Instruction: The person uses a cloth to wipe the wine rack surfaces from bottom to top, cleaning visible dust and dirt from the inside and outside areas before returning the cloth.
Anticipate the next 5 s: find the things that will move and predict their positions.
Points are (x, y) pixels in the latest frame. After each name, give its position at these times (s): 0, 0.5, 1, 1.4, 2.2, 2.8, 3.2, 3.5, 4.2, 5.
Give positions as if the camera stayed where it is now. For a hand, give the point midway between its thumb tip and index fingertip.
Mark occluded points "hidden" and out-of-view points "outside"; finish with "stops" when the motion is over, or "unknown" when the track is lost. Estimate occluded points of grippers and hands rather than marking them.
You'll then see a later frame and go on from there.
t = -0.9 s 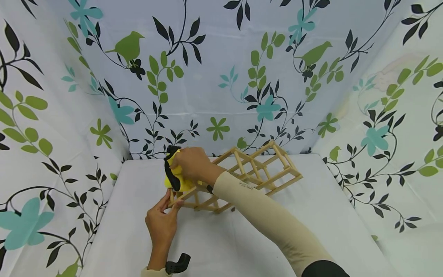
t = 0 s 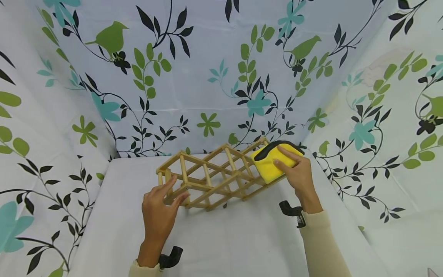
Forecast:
yellow cloth with black trim: (276, 160) (278, 166) (295, 161) (282, 155) (280, 184) (261, 151) (250, 153) (254, 158) (280, 136) (277, 154)
wooden lattice wine rack: (220, 176) (224, 174) (234, 174) (232, 172) (238, 175) (242, 182) (241, 186) (233, 181) (230, 173) (226, 167)
left hand: (178, 186) (183, 169) (189, 157) (227, 170) (217, 159) (239, 196) (226, 195) (204, 180) (216, 195) (184, 167)
right hand: (272, 152) (275, 160) (290, 154) (281, 148) (278, 178) (264, 148) (252, 147) (254, 153) (278, 132) (277, 147)

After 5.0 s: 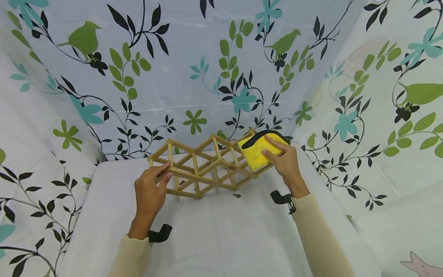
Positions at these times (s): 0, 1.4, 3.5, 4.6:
yellow cloth with black trim: (261, 149) hidden hidden (208, 177)
left hand: (168, 168) (170, 157) (170, 158) (173, 149)

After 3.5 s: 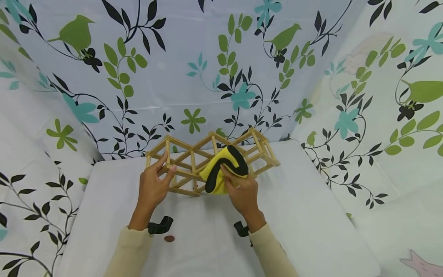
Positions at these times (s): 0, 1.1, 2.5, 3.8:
yellow cloth with black trim: hidden (207, 177) (191, 188) (183, 202)
left hand: (168, 158) (171, 148) stops

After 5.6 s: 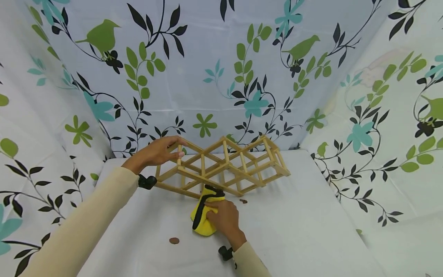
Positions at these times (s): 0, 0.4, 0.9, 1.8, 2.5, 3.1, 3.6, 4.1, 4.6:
yellow cloth with black trim: (206, 211) (200, 209) (218, 191) (243, 188) (222, 208) (208, 208) (224, 194) (241, 205) (245, 196)
left hand: (182, 150) (182, 150) (183, 151) (183, 151) (184, 150) (184, 151) (181, 155) (180, 162) (174, 163)
right hand: (200, 207) (198, 206) (216, 191) (237, 189) (219, 203) (208, 202) (221, 194) (237, 199) (242, 194)

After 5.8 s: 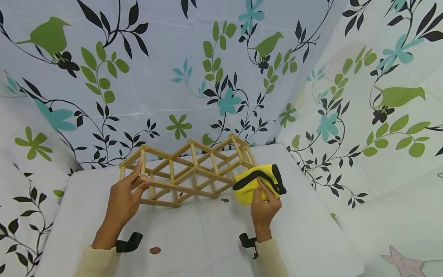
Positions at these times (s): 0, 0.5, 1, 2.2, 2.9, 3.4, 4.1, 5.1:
yellow cloth with black trim: (258, 184) (250, 187) (217, 202) (260, 160) (260, 160) (241, 138) (251, 144) (223, 152)
right hand: (252, 181) (244, 187) (217, 199) (253, 159) (253, 157) (235, 140) (245, 138) (222, 153)

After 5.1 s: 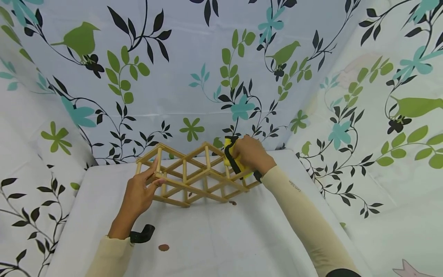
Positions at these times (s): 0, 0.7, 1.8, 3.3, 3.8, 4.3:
yellow cloth with black trim: (236, 157) (232, 150) (217, 152) (192, 127) (174, 162) hidden
right hand: (235, 157) (229, 148) (215, 146) (185, 134) (169, 160) unknown

